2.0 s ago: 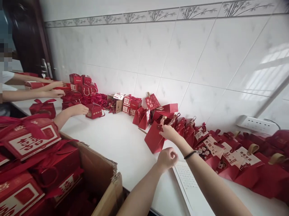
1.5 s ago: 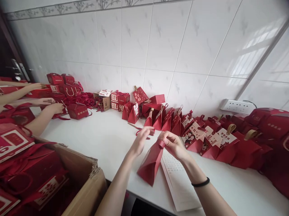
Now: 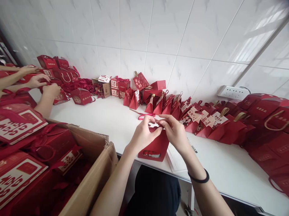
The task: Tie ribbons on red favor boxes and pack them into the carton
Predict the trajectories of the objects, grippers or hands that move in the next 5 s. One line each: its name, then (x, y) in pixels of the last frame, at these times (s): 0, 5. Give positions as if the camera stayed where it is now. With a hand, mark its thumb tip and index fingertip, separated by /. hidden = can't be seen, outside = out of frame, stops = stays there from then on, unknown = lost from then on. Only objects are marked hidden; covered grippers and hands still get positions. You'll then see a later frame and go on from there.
plain red favor box: (154, 146) (87, 151)
left hand: (159, 128)/(154, 123) (80, 160)/(79, 143)
right hand: (162, 120)/(159, 116) (177, 146)/(176, 146)

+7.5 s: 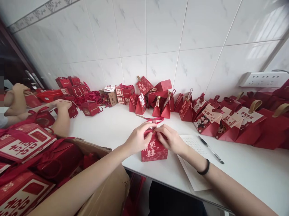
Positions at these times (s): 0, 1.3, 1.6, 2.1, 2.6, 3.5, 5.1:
red floral favor box with gold characters: (154, 147) (155, 147) (143, 159) (160, 164) (171, 156) (164, 147) (167, 151)
left hand: (150, 133)/(157, 126) (151, 132)/(157, 127) (126, 109)/(126, 93) unknown
right hand: (159, 133)/(154, 132) (159, 133)/(156, 130) (158, 135)/(158, 136) (158, 139)/(159, 137) (159, 133)/(158, 133) stops

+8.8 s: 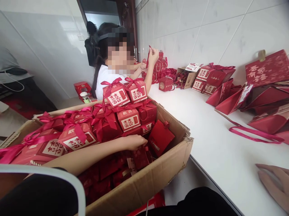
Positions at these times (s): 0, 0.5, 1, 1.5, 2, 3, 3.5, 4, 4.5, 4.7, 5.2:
left hand: (137, 147)/(141, 149) (134, 154)/(140, 155) unknown
right hand: (258, 174)/(256, 168) (255, 171)/(253, 166) outside unknown

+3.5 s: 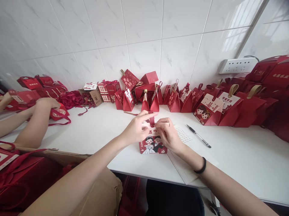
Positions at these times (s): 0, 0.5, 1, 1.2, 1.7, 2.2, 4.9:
red favor box with bride and groom: (153, 141) (153, 142) (153, 142) (153, 143) (154, 143) (143, 128) hidden
left hand: (146, 128)/(159, 114) (148, 126)/(160, 114) (149, 128)/(159, 118) (149, 127)/(158, 118) (148, 126)/(157, 115) (133, 116)/(134, 115) unknown
right hand: (160, 128)/(154, 127) (156, 126)/(155, 124) (155, 125)/(157, 126) (155, 125)/(157, 126) (156, 124)/(158, 127) (172, 114)/(166, 117) unknown

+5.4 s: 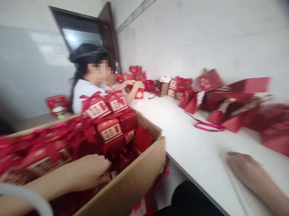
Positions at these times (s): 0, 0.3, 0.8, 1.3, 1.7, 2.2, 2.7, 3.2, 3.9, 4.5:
red favor box with cartoon couple faces: outside outside outside outside (263, 157) (258, 159) outside outside outside outside

